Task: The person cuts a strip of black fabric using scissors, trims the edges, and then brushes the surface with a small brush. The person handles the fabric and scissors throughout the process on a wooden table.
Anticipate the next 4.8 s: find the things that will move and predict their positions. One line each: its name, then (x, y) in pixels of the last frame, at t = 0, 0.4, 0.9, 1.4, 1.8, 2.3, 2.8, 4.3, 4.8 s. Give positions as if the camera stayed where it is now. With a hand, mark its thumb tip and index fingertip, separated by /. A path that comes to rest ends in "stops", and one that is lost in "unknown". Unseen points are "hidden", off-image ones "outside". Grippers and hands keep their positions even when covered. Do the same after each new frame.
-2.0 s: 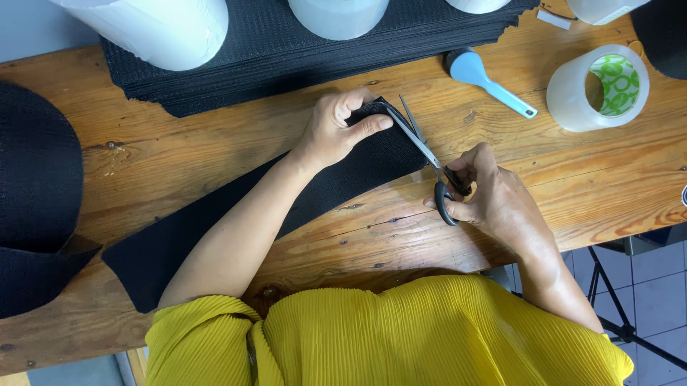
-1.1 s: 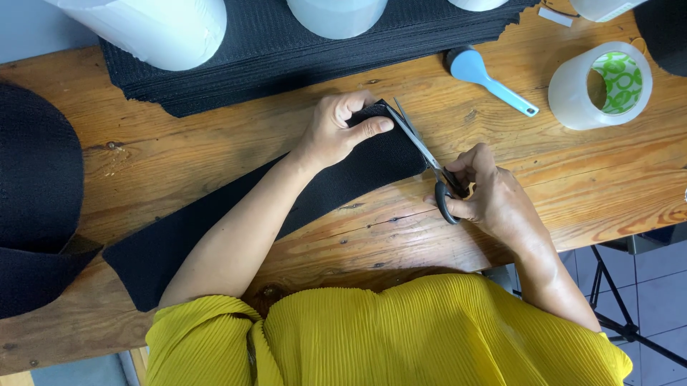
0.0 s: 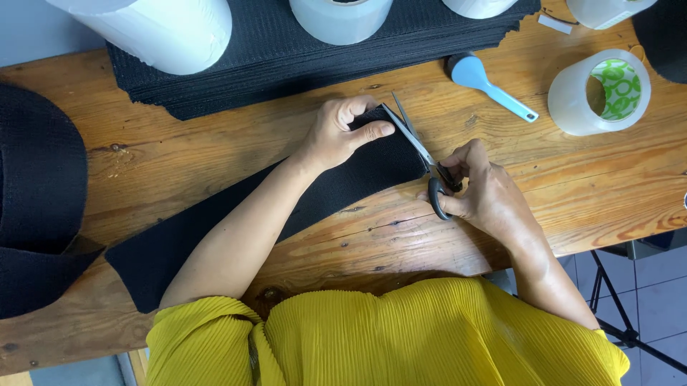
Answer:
black-handled scissors: (429, 162) (431, 162) (433, 160) (431, 155) (429, 153) (428, 147) (428, 145) (426, 138) (476, 134)
left hand: (399, 123)/(390, 125) (401, 126)/(392, 129) (398, 131)/(394, 129) (401, 134)/(396, 130) (400, 132)/(395, 129) (399, 135)/(401, 122) (404, 136)/(394, 135) (401, 135)/(407, 117) (405, 141)/(403, 134)
right hand: (429, 205)/(450, 169) (428, 199)/(450, 168) (430, 196)/(453, 163) (431, 193)/(450, 153) (431, 188)/(449, 155) (425, 187)/(447, 147) (432, 183)/(449, 145) (428, 177)/(447, 137) (477, 179)/(500, 132)

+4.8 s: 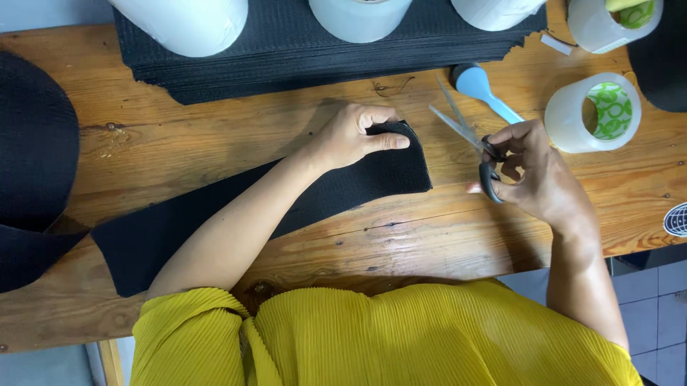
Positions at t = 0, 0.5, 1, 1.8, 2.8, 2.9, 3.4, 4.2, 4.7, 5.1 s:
black-handled scissors: (477, 144) (440, 147) (436, 144) (437, 143) (435, 140) (433, 140) (431, 140) (437, 139) (446, 138) (492, 121)
left hand: (409, 144)/(406, 137) (407, 147)/(412, 141) (407, 147)/(411, 139) (408, 147)/(412, 138) (407, 145)/(414, 136) (407, 145)/(414, 137) (407, 144)/(415, 136) (408, 146)/(416, 133) (409, 145)/(416, 129) (410, 143)/(390, 145)
right hand: (474, 187)/(500, 143) (448, 190)/(462, 146) (452, 182)/(459, 139) (449, 185)/(463, 139) (453, 173)/(465, 135) (454, 175)/(464, 137) (450, 166)/(459, 134) (460, 168)/(467, 135) (470, 158)/(482, 133) (479, 156)/(513, 128)

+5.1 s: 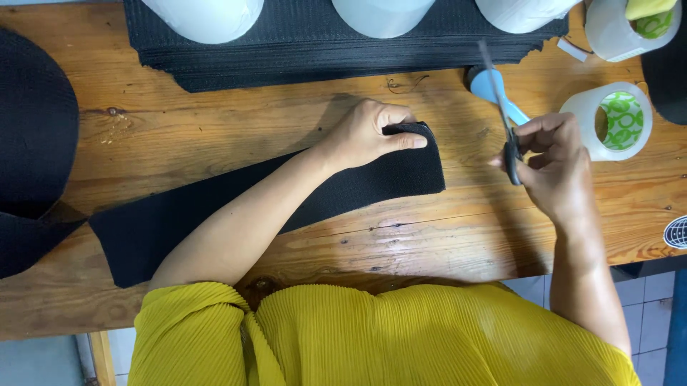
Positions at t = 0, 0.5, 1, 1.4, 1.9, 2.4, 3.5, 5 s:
black fabric strip: (267, 195) (267, 195) (247, 187) (235, 197) (237, 194) stops
black-handled scissors: (507, 124) (437, 114) (440, 119) (424, 126) (433, 160) (428, 160) (435, 163) (432, 165)
left hand: (424, 144)/(403, 144) (428, 141)/(411, 141) (414, 141)/(405, 140) (389, 145)/(393, 138) stops
right hand: (491, 159)/(528, 133) (422, 146)/(455, 102) (416, 147)/(447, 117) (407, 161)/(428, 126) (430, 198)/(443, 155) (433, 200)/(443, 161) stops

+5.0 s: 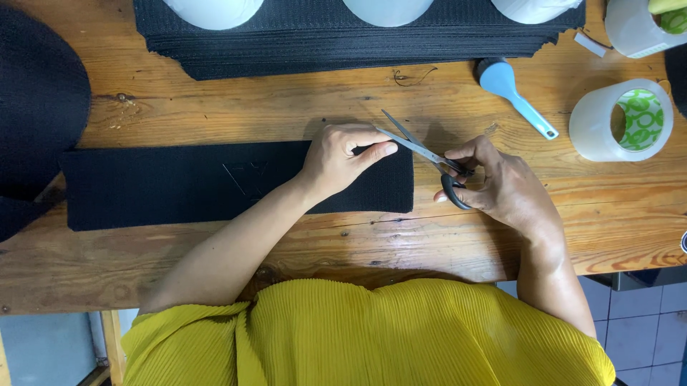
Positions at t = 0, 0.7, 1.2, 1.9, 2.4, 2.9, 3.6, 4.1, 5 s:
black fabric strip: (239, 181) (239, 181) (238, 181) (240, 181) (239, 180) (239, 181) (239, 180) (242, 181) (255, 190)
black-handled scissors: (437, 160) (435, 159) (434, 158) (478, 148) (445, 159) (442, 161) (442, 161) (509, 115) (462, 164)
left hand: (393, 141)/(400, 143) (392, 142)/(401, 140) (391, 143)/(400, 139) (395, 149)/(397, 142) (393, 150)/(398, 140) (395, 148)/(398, 146) (395, 149)/(398, 140) (397, 141)/(402, 136) (404, 138)/(410, 131)
right hand: (440, 196)/(453, 158) (435, 195)/(452, 158) (433, 196)/(450, 159) (469, 186)/(490, 146) (449, 201)/(461, 160) (449, 205)/(461, 162) (448, 199)/(454, 165) (482, 157)/(517, 121) (420, 184)/(450, 168)

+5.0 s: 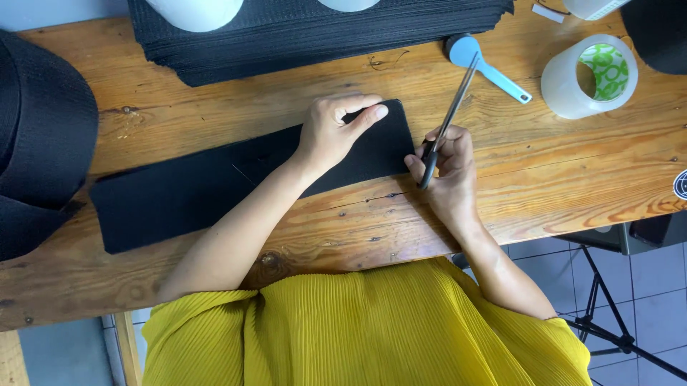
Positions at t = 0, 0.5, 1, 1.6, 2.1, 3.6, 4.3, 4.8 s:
black fabric strip: (252, 175) (274, 187) (263, 192) (261, 193) (261, 189) (280, 197) stops
black-handled scissors: (442, 131) (444, 114) (462, 86) (440, 121) (443, 125) (388, 139) (389, 133) (388, 131)
left hand: (383, 108)/(387, 102) (391, 126)/(392, 110) (372, 106)/(364, 111) (355, 110)/(355, 107) (359, 106)/(360, 104) (345, 90)/(347, 85) (340, 85)/(344, 82) (338, 85)/(342, 82)
right hand: (406, 155)/(432, 136) (413, 146)/(435, 121) (428, 131)/(450, 99) (425, 156)/(446, 118) (428, 160)/(447, 126) (368, 170)/(395, 143) stops

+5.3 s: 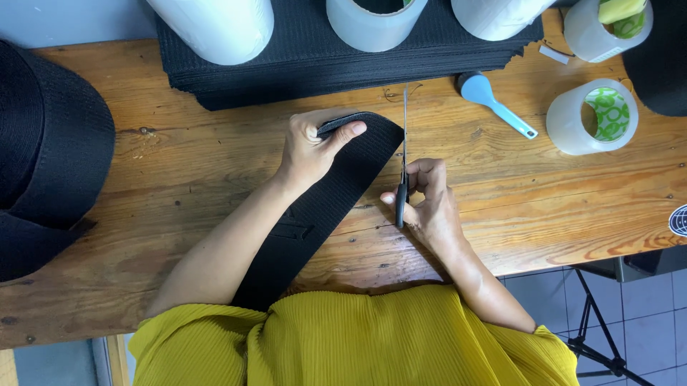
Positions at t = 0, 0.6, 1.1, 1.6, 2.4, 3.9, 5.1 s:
black-handled scissors: (405, 164) (416, 180) (418, 177) (410, 172) stops
right hand: (384, 196)/(411, 171) (400, 204)/(423, 180) (400, 212)/(419, 180) (389, 205)/(413, 177) (388, 207)/(414, 177) (386, 208)/(412, 177) (383, 203)/(412, 176)

